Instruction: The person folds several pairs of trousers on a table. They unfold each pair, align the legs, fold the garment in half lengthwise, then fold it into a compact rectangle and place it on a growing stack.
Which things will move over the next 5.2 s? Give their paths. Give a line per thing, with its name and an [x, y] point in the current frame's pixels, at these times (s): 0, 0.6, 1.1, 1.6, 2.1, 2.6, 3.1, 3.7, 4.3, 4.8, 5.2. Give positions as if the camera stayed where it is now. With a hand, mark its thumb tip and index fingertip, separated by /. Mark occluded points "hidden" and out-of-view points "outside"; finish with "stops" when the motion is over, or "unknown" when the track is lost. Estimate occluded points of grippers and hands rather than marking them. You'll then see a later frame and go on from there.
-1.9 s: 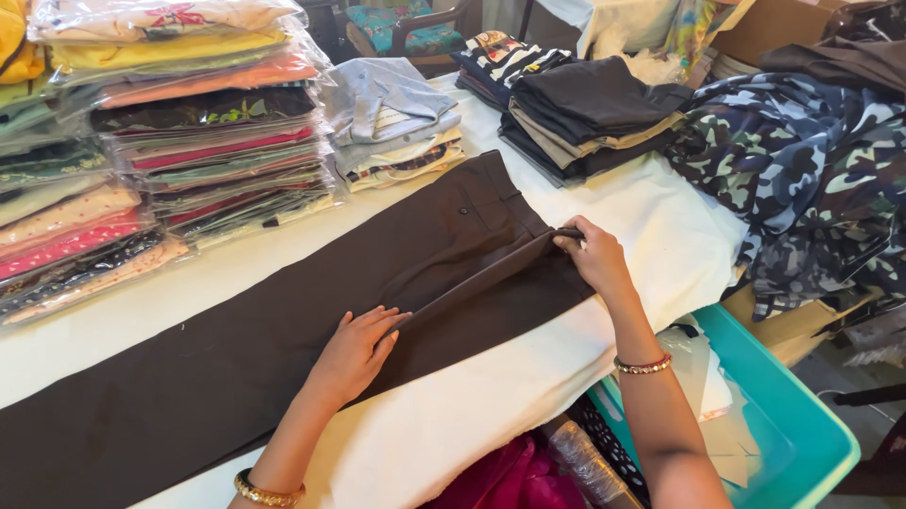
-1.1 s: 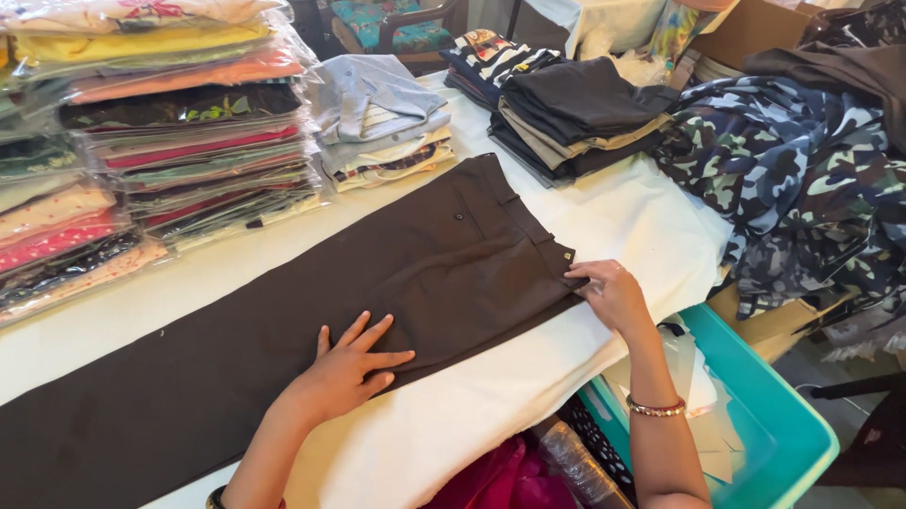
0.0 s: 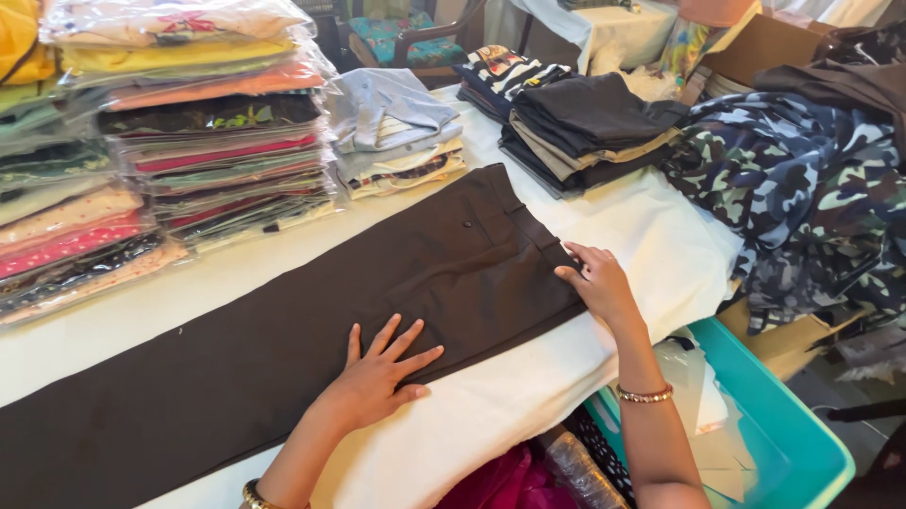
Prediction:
left hand: [427, 394]/[437, 351] [429, 397]/[439, 351] [425, 388]/[440, 352] [424, 388]/[440, 353] [419, 373]/[437, 351] [424, 379]/[448, 357] [424, 373]/[440, 344] [446, 365]/[459, 340] [462, 329]/[470, 316] [485, 336]/[493, 298] [498, 360]/[512, 324]
right hand: [554, 273]/[565, 243] [558, 270]/[568, 248] [560, 267]/[571, 251] [569, 264]/[574, 250] [569, 268]/[574, 255] [569, 267]/[574, 255] [565, 277]/[580, 259] [528, 338]/[513, 312] [517, 300]/[511, 286] [488, 302]/[489, 264] [480, 266]/[481, 230]

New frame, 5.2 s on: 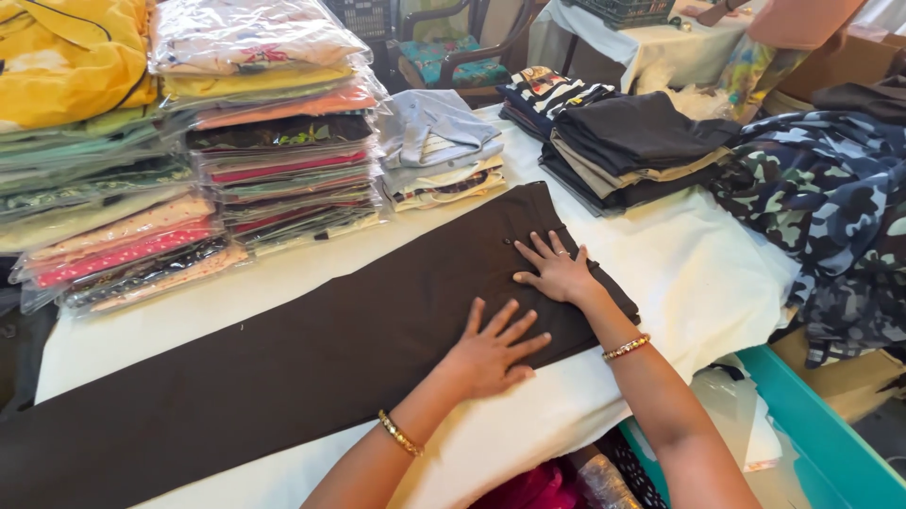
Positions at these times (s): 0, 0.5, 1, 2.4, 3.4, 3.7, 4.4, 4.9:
dark brown trousers: [351, 339] [362, 341] [362, 340] [362, 350] [455, 317] [451, 313] [447, 314] [457, 311]
left hand: [530, 373]/[546, 338] [527, 475]/[542, 440] [618, 472]/[644, 455] outside [447, 369]/[442, 339] [397, 353]/[394, 324] [296, 425]/[331, 362] [324, 385]/[308, 337]
right hand: [515, 279]/[518, 243] [520, 277]/[525, 242] [521, 276]/[524, 242] [428, 321]/[412, 290] [441, 278]/[432, 269] [437, 289]/[428, 251] [434, 292]/[428, 275] [462, 275]/[458, 269]

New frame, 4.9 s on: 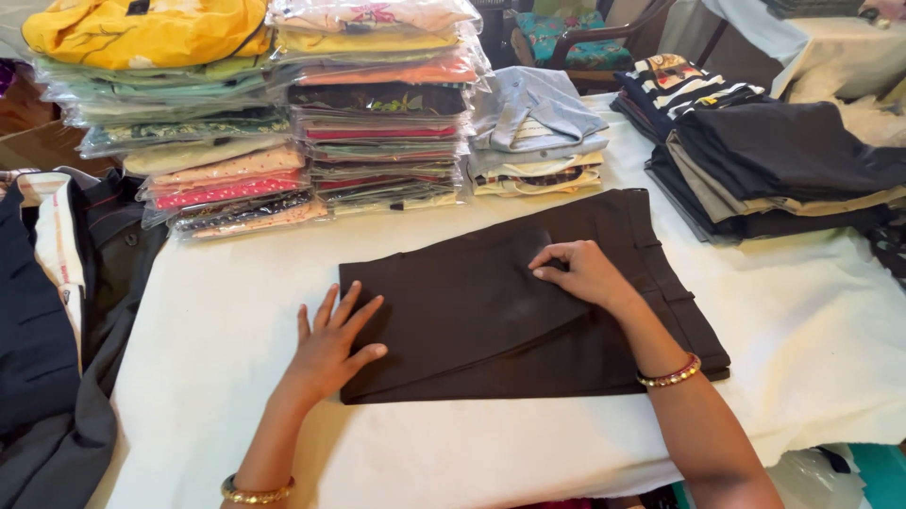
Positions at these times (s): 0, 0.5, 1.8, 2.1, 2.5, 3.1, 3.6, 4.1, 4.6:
dark brown trousers: [527, 308] [522, 301] [484, 300] [484, 300] [500, 296] [489, 302] [489, 298] [571, 293] [579, 298]
left hand: [384, 351]/[377, 302] [367, 303]/[352, 271] [364, 289]/[346, 255] [398, 290]/[382, 249] [431, 309]/[421, 266] [378, 297]/[358, 260] [376, 300]/[355, 302] [547, 236]/[543, 219] [598, 299]/[592, 277]
right hand: [539, 273]/[536, 265] [603, 261]/[610, 232] [547, 270]/[556, 232] [545, 266]/[542, 230] [590, 267]/[584, 237] [551, 280]/[556, 238] [533, 296]/[527, 258] [612, 220]/[595, 225] [598, 259]/[613, 244]

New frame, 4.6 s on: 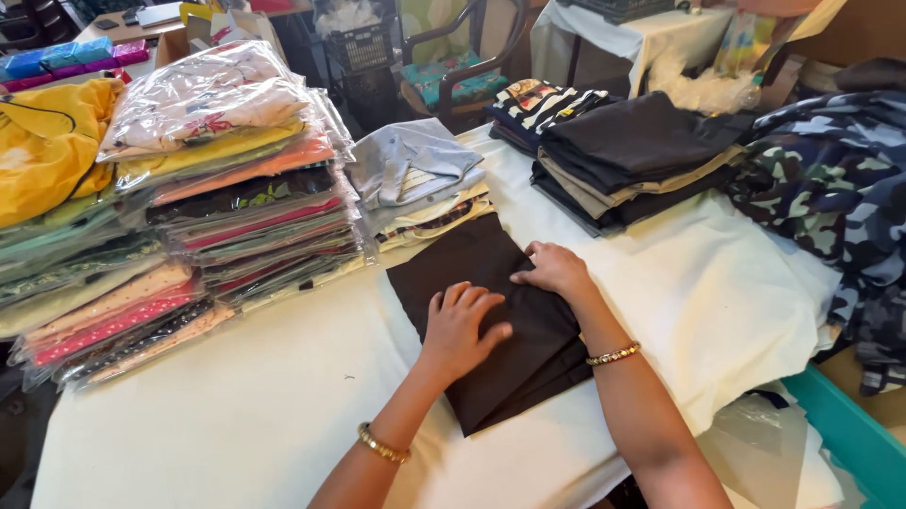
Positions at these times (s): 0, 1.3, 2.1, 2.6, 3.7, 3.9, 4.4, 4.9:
dark brown trousers: [495, 322] [472, 328] [508, 269] [650, 23] [771, 71] [717, 108] [637, 123] [635, 106]
left hand: [504, 323]/[496, 301] [411, 310]/[411, 303] [413, 321]/[412, 310] [413, 324]/[412, 314] [414, 326]/[412, 315] stops
right hand: [508, 278]/[521, 259] [549, 257]/[537, 277] [571, 247]/[560, 253] [691, 47]/[698, 33] [774, 13]/outside [653, 72]/[681, 52] [630, 122]/[635, 109] [571, 154]/[597, 119]

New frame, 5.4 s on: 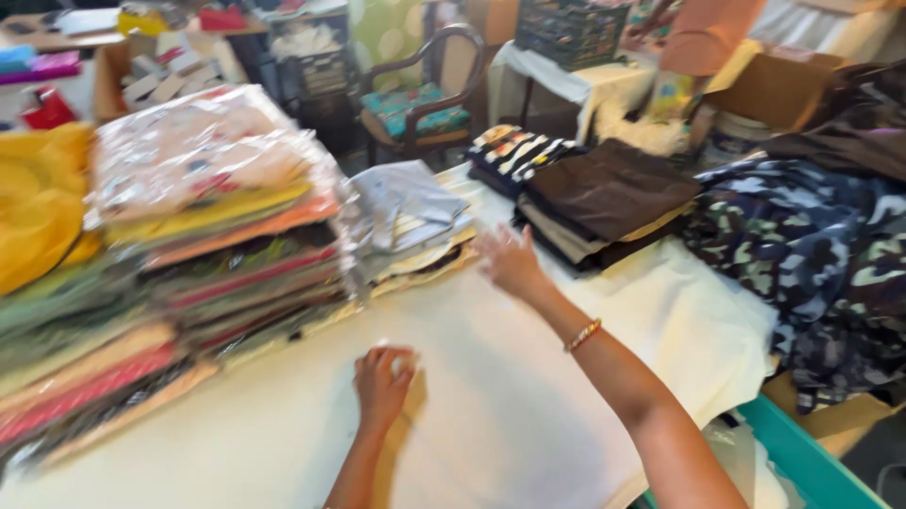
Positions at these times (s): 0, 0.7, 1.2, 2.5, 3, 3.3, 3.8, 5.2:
navy blue trousers: hidden outside outside outside outside outside outside [278, 492]
left hand: [410, 368]/[403, 350] [267, 469]/[239, 436] outside outside/[417, 473] outside outside outside outside/[480, 486]
right hand: [482, 270]/[481, 240] [410, 381]/[399, 349] [407, 386]/[396, 353] [411, 395]/[420, 392] [536, 329]/[538, 307] [515, 335]/[508, 324] [650, 256]/[634, 267] [459, 387]/[450, 374]

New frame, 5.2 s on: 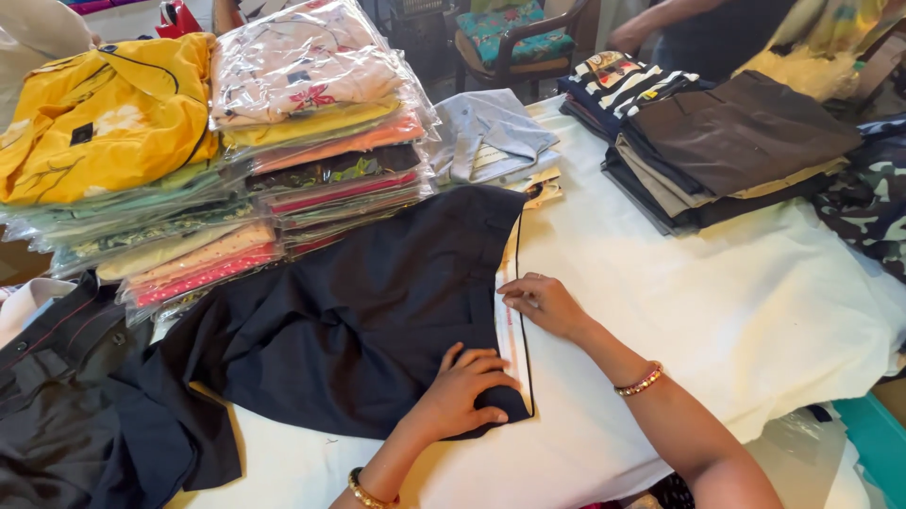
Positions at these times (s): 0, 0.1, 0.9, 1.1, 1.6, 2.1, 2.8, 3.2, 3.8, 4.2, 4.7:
navy blue trousers: [347, 325] [345, 325] [348, 321] [347, 317] [338, 320] [335, 321] [336, 320] [332, 324] [328, 325] [332, 323] [326, 314]
left hand: [508, 424]/[516, 389] [507, 417]/[511, 391] [482, 366]/[478, 353] [480, 326]/[480, 315] [477, 298]/[474, 289] [467, 293]/[467, 272] [467, 295]/[465, 291] [472, 305]/[480, 272] [491, 276]/[483, 240] [495, 281]/[496, 268] [508, 290]/[502, 268]
right hand: [508, 302]/[501, 290] [505, 302]/[497, 279] [500, 266]/[495, 247] [502, 263]/[501, 254] [491, 278]/[488, 270] [478, 303]/[486, 276] [482, 300]/[488, 280] [482, 327]/[481, 314] [510, 304]/[498, 286] [507, 293]/[520, 281] [519, 283]/[518, 269]

